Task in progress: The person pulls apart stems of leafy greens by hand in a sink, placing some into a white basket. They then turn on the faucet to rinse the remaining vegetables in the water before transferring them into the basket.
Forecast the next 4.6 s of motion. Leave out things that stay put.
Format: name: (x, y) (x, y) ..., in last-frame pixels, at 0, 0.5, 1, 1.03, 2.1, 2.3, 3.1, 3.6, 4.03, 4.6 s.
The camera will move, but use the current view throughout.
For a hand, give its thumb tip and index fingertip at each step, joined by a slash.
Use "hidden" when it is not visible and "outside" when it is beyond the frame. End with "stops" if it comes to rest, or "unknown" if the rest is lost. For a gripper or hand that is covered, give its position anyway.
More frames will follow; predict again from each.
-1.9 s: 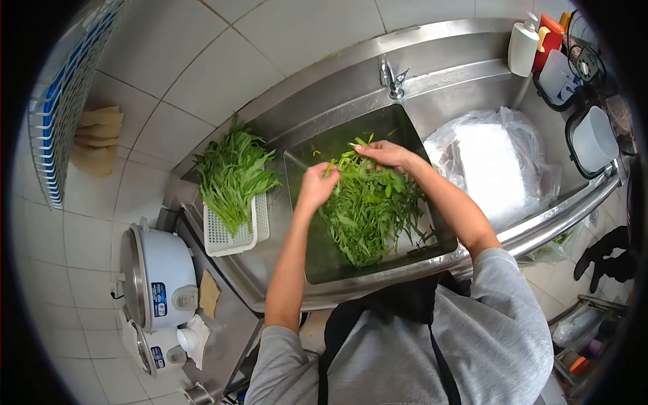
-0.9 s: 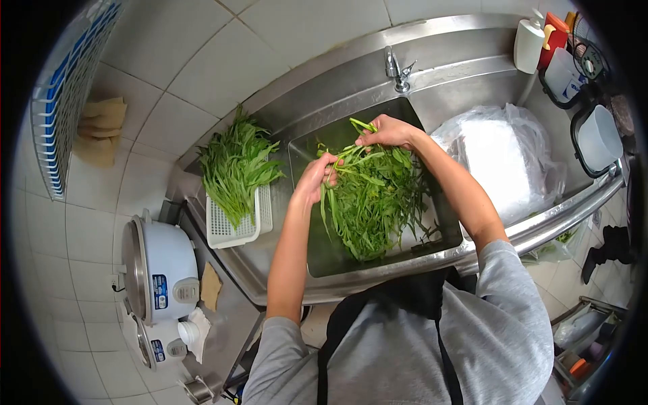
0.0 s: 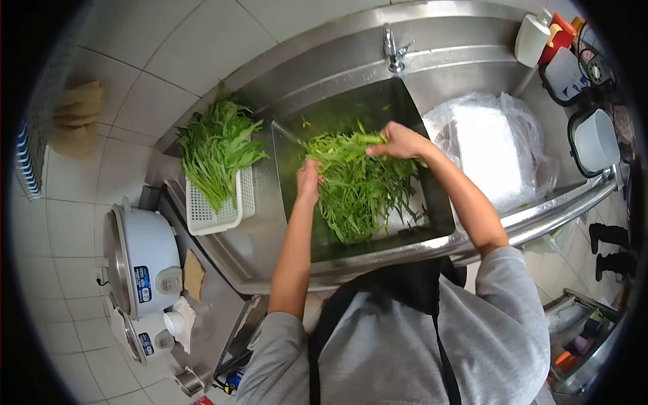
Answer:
small bunch of leafy green shoots: (318, 176) (344, 174) (362, 156) (362, 152) (355, 137) (358, 151) (327, 154) (311, 207) (303, 185) (317, 191)
bunch of thick green stalks with leaves: (373, 145) (393, 152) (405, 119) (406, 114) (386, 126) (393, 132) (399, 152) hidden hidden hidden
left hand: (313, 160)/(320, 163) (339, 170)/(340, 171) (362, 150)/(358, 153) (360, 150)/(357, 154) (368, 131)/(362, 129) (366, 144)/(364, 140) (328, 143)/(329, 142) (295, 188)/(300, 190) (302, 176)/(295, 190) (319, 177)/(318, 177)
right hand: (368, 151)/(385, 151) (390, 128)/(379, 143) (392, 111)/(392, 119) (392, 112)/(392, 120) (370, 123)/(372, 123) (377, 113)/(379, 113) (383, 110)/(362, 135) (383, 195)/(387, 188) (339, 169)/(345, 168) (351, 122)/(353, 128)

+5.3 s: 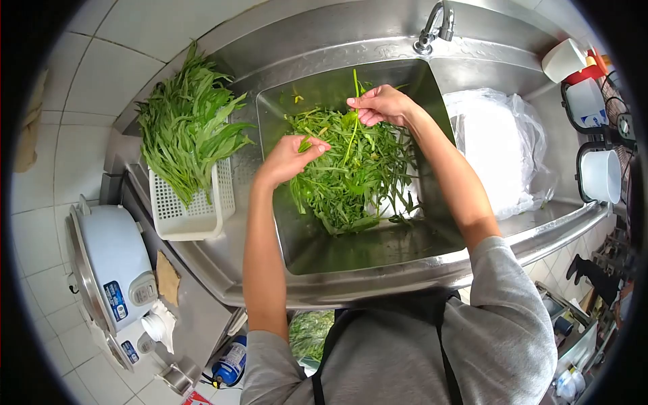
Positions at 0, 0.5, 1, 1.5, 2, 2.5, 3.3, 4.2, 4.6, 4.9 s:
small bunch of leafy green shoots: (303, 162) (311, 168) (322, 224) (315, 212) (370, 188) (316, 190) (334, 199) (396, 213) (396, 173) (411, 143)
small leafy green sprig: hidden hidden hidden (397, 160) (407, 160) (375, 144) (386, 157) (423, 211) (425, 177) (428, 142)
left hand: (326, 146)/(327, 149) (335, 157)/(335, 159) (319, 206)/(322, 209) (310, 193)/(314, 193) (381, 174)/(377, 154) (321, 172)/(325, 168) (337, 176)/(340, 170) (420, 208)/(417, 191) (422, 180)/(411, 174) (435, 145)/(424, 141)
right hand: (349, 101)/(355, 109) (357, 109)/(365, 118) (403, 187)/(411, 185) (403, 155)/(401, 154) (434, 150)/(430, 144) (373, 149)/(380, 140) (399, 173)/(399, 169) (455, 193)/(455, 206) (441, 170)/(442, 177) (433, 137)/(440, 141)

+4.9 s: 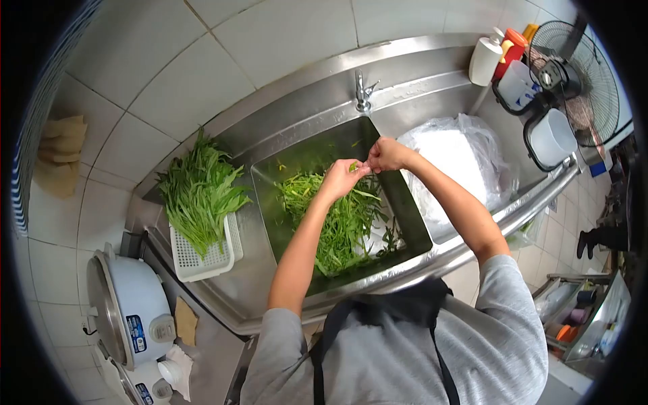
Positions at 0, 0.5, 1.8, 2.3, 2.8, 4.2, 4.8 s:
small bunch of leafy green shoots: (353, 176) (356, 166) (348, 140) (376, 160) (370, 153) hidden hidden
left hand: (368, 172)/(363, 173) (360, 155)/(353, 153) (335, 133)/(337, 134) (367, 145)/(370, 144) (360, 139)/(366, 135) (218, 232)/(213, 238) (313, 250)/(311, 249)
right hand: (367, 168)/(374, 169) (364, 157)/(365, 160) (354, 134)/(347, 135) (372, 116)/(369, 113) (382, 79)/(379, 77) (337, 221)/(336, 219) (264, 201)/(264, 198)

